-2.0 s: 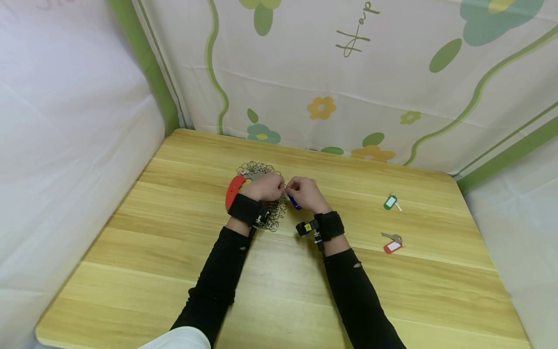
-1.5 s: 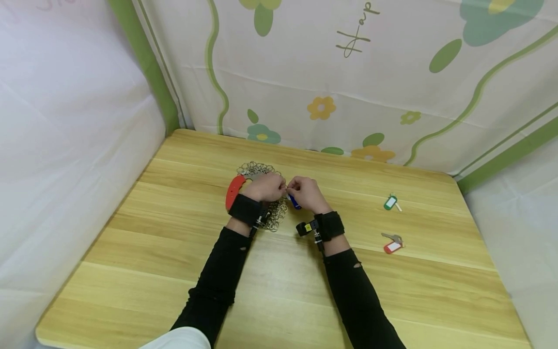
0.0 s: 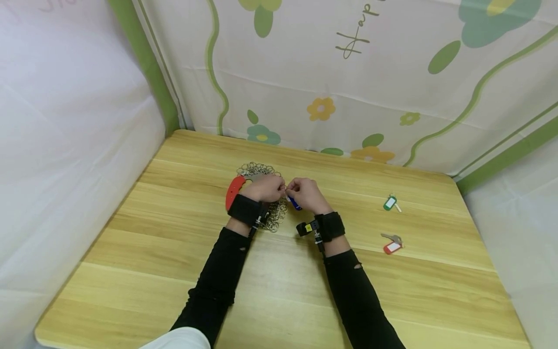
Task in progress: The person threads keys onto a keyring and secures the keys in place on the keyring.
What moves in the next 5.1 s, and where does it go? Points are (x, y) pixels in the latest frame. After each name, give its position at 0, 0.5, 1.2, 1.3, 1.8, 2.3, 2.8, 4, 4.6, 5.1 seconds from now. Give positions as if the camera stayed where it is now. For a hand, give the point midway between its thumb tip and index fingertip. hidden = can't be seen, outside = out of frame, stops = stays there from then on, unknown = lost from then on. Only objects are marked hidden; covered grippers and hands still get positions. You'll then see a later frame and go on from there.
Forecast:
key with red tag: (392, 243) (392, 243) (392, 243) (392, 243) (392, 244) (392, 245) (392, 245) (380, 238) (341, 218) (304, 217)
left hand: (281, 194) (284, 199) (257, 198) (257, 198) (259, 208) (272, 215) (278, 214) (282, 213) (280, 206) (283, 206)
right hand: (286, 192) (290, 198) (292, 205) (294, 205) (330, 212) (393, 235) (398, 242) (386, 231) (342, 212) (299, 210)

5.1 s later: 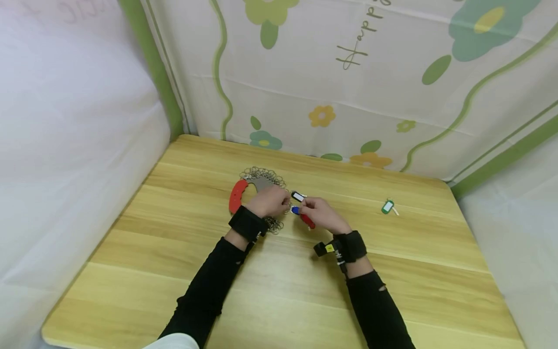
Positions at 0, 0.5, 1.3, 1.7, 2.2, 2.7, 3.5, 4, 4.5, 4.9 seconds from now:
key with red tag: (306, 218) (299, 209) (291, 215) stops
right hand: (301, 212) (292, 206) (283, 208) stops

